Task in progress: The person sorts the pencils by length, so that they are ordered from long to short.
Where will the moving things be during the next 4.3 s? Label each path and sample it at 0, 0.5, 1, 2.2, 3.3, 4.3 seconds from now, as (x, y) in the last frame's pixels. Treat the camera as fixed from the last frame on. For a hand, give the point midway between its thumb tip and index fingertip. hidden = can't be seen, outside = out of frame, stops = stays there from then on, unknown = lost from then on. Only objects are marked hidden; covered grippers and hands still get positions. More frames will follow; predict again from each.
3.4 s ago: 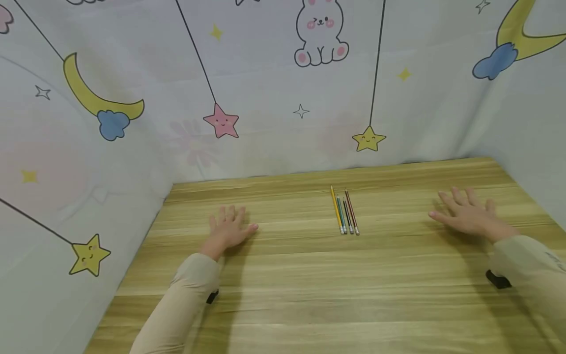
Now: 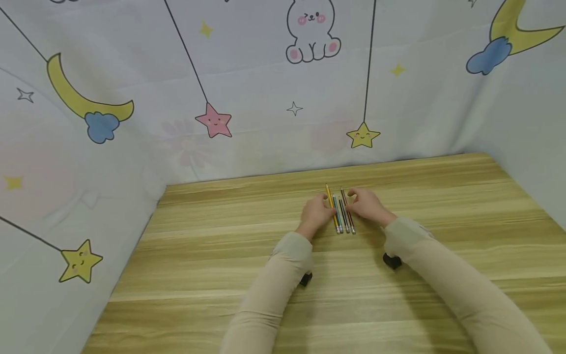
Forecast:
yellow pencil: (333, 208) (333, 208) (332, 207) (326, 200) (288, 227) (269, 247)
red striped pencil: (348, 210) (350, 209) (350, 209) (341, 202) (316, 231) (297, 257)
left hand: (326, 203) (327, 205) (326, 210) (323, 203) (285, 228) (267, 248)
right hand: (340, 201) (340, 202) (341, 203) (333, 196) (308, 223) (288, 249)

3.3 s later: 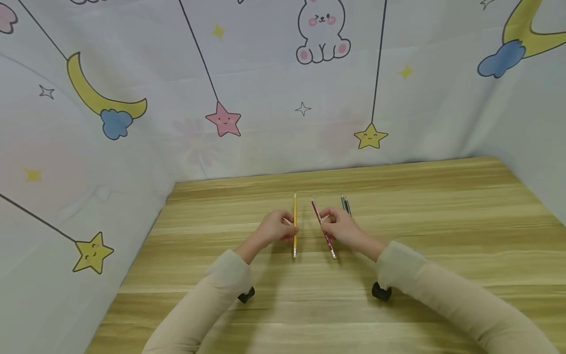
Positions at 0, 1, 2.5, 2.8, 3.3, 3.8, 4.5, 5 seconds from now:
yellow pencil: (294, 225) (276, 244) stops
red striped pencil: (323, 229) (303, 254) (290, 245) (288, 245) stops
left hand: (292, 226) (274, 245) (273, 243) (273, 243) (273, 243) (273, 243) (273, 243) (275, 236)
right hand: (315, 221) (294, 246) (281, 238) (280, 238) (281, 237) (278, 238) (278, 238) (291, 234)

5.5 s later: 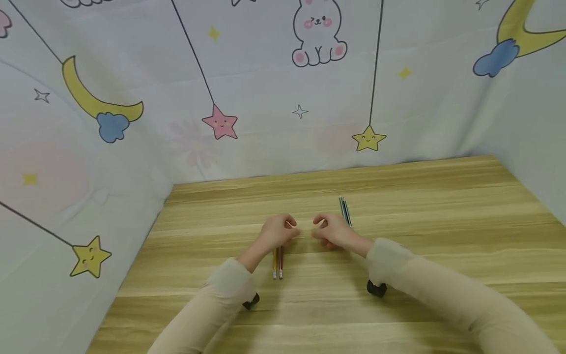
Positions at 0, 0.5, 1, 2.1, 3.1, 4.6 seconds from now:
blue pencil: (343, 210) (343, 210) (343, 210) (343, 215) (340, 216) (330, 206)
left hand: (293, 228) (314, 222) (331, 209) (338, 211) (337, 218) (326, 208)
right hand: (307, 228) (324, 218) (338, 206) (340, 205) (342, 209) (337, 199)

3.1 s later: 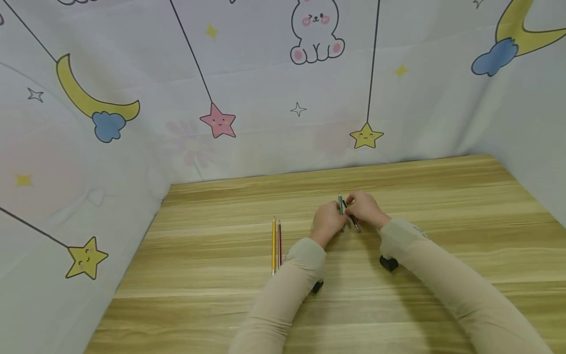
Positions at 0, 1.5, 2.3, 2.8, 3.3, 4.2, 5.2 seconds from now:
blue pencil: (341, 212) (331, 202) (303, 219) (292, 231) (288, 243) (284, 258) (278, 260)
black pencil: (351, 215) (346, 206) (328, 220) (322, 231) (315, 236) (307, 253) (291, 259)
left hand: (336, 216) (325, 205) (300, 221) (289, 232) (286, 239) (286, 249) (284, 252)
right hand: (340, 206) (336, 197) (320, 212) (315, 222) (309, 228) (303, 236) (288, 241)

